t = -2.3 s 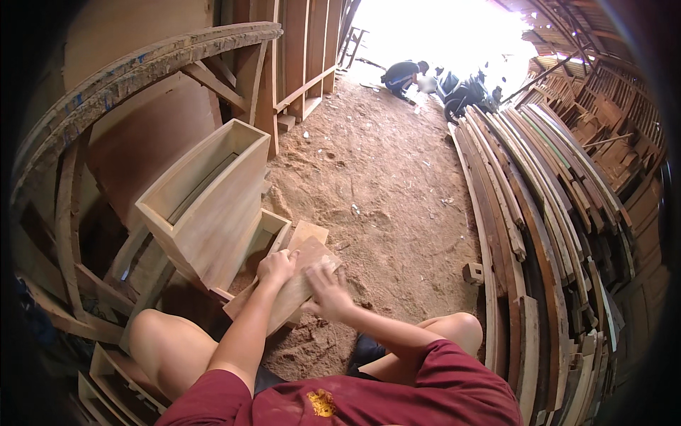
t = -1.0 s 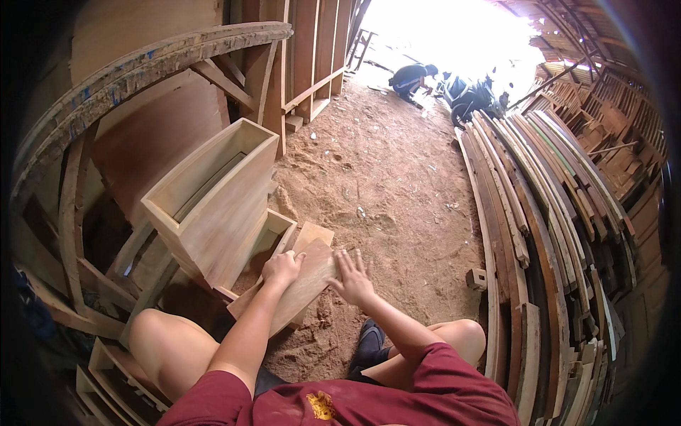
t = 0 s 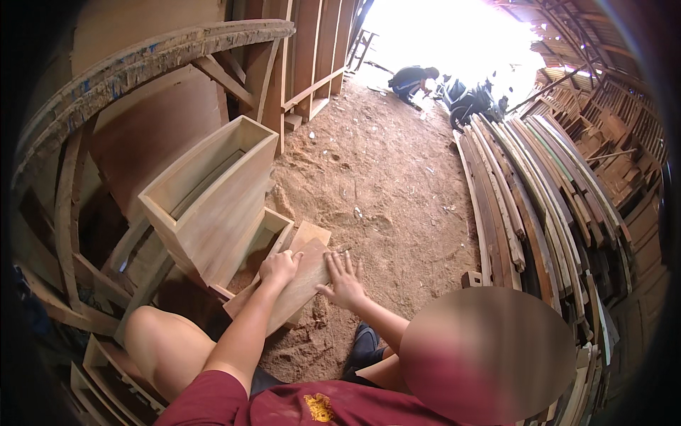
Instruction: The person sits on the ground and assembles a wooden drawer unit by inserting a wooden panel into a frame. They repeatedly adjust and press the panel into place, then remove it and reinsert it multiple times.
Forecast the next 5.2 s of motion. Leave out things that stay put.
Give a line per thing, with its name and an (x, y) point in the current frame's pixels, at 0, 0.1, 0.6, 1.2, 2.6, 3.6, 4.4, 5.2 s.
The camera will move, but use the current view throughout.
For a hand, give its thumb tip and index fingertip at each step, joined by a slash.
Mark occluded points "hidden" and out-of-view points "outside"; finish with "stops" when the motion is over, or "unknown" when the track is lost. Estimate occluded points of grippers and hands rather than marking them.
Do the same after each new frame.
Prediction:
right hand: (308, 294)/(321, 257) (296, 312)/(303, 272) (296, 317)/(303, 278) (301, 300)/(311, 263) (290, 297)/(308, 264) (307, 270)/(330, 248) (307, 279)/(333, 254) (297, 288)/(321, 257)

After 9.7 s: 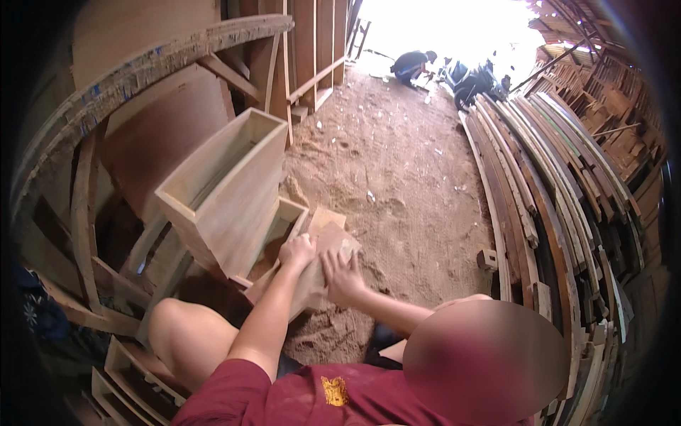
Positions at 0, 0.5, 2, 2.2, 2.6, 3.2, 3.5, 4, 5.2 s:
small wooden drawer with flat reddish panel: (308, 274) (309, 275) (303, 283) (310, 281) (312, 282) (316, 281) stops
folded piece of sandpaper: hidden hidden hidden hidden (328, 257) (355, 246) (349, 253) (349, 252) (329, 260)
left hand: (316, 234)/(307, 241) (310, 233)/(304, 240) (310, 237)/(305, 248) (313, 235)/(309, 248) (288, 243)/(288, 254) (308, 237)/(288, 233) (312, 236)/(291, 230) stops
right hand: (314, 285)/(330, 250) (319, 249)/(338, 226) (308, 264)/(338, 244) (327, 241)/(348, 228) (317, 273)/(331, 251) (365, 239)/(354, 229) (350, 256)/(351, 244) (347, 255)/(354, 240) (313, 279)/(332, 252)

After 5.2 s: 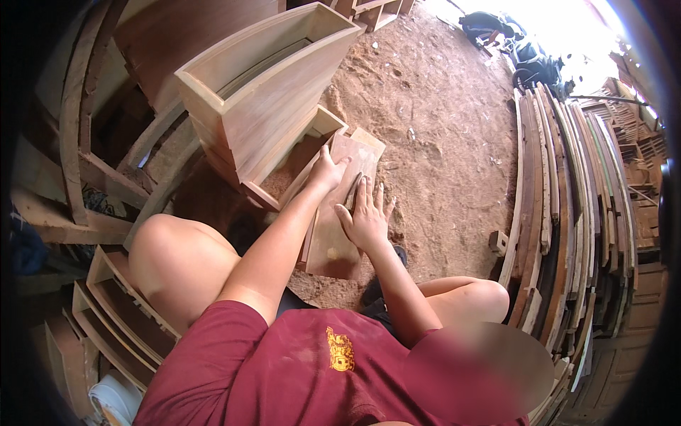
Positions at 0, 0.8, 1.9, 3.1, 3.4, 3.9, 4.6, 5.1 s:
folded piece of sandpaper: (360, 189) (362, 170) hidden hidden hidden hidden hidden hidden
left hand: (350, 158)/(322, 146) (347, 157)/(320, 144) (338, 153)/(322, 151) (342, 155)/(327, 153) (339, 155)/(324, 153) (341, 155)/(328, 154) (341, 156)/(323, 147) (350, 162)/(357, 148)
right hand: (338, 205)/(365, 180) (347, 179)/(368, 159) (342, 174)/(360, 157) (352, 158)/(367, 143) (347, 177)/(361, 158) (352, 160)/(366, 143) (347, 189)/(359, 170) (359, 177)/(368, 158)

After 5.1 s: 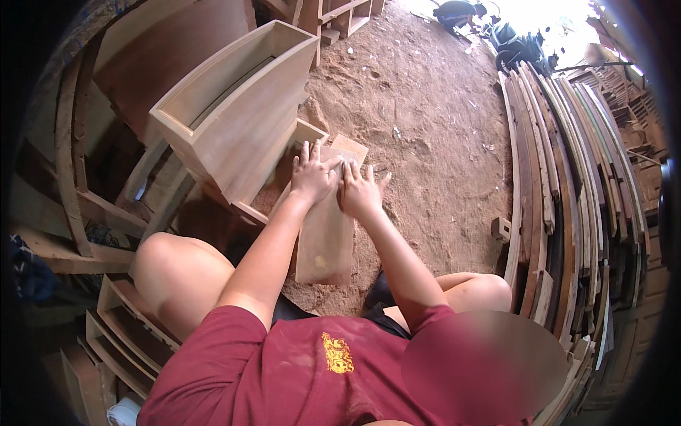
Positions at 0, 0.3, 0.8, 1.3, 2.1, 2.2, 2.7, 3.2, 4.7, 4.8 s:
small wooden drawer with flat reddish panel: (327, 216) (324, 218) (327, 218) (328, 217) (326, 218) (324, 219) (322, 219) (323, 219) (335, 195) (336, 192)
left hand: (332, 171)/(338, 156) (326, 170)/(327, 153) (321, 162)/(304, 146) (323, 165)/(307, 149) (322, 161)/(308, 148) (317, 161)/(303, 148) (313, 159)/(301, 147) (316, 158)/(303, 147) (309, 142)/(310, 147) (308, 143)/(312, 147)
right hand: (342, 184)/(349, 165) (335, 183)/(343, 163) (331, 174)/(341, 160) (332, 174)/(342, 163) (333, 176)/(342, 161) (327, 185)/(337, 166) (324, 198)/(338, 174) (328, 194)/(350, 171) (312, 267)/(326, 228) (302, 244)/(319, 205)

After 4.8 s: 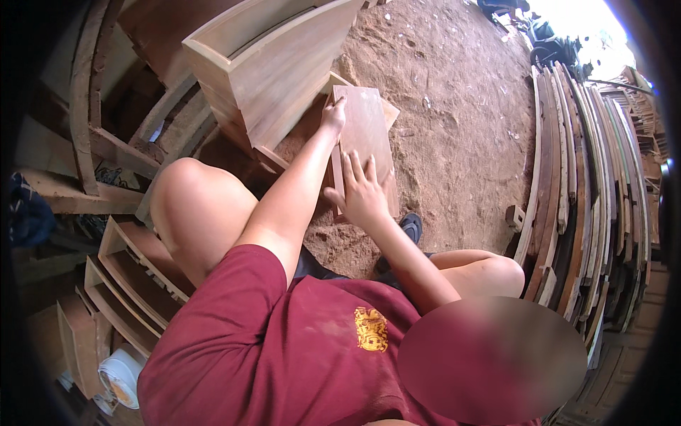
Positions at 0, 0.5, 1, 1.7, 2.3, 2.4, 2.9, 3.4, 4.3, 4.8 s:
left hand: (341, 96)/(343, 101) (346, 99)/(347, 102) (347, 97)/(349, 101) (348, 101)/(348, 105) (348, 101)/(341, 109) (349, 101)/(341, 108) (357, 101)/(345, 108) (358, 102)/(343, 107) stops
right hand: (326, 194)/(348, 156) (328, 199)/(349, 158) (324, 195)/(348, 152) (327, 223)/(350, 177) (344, 247)/(367, 200) (348, 251)/(371, 206) (343, 249)/(371, 202) (343, 245)/(372, 196) (335, 232)/(361, 183) (332, 225)/(360, 177)

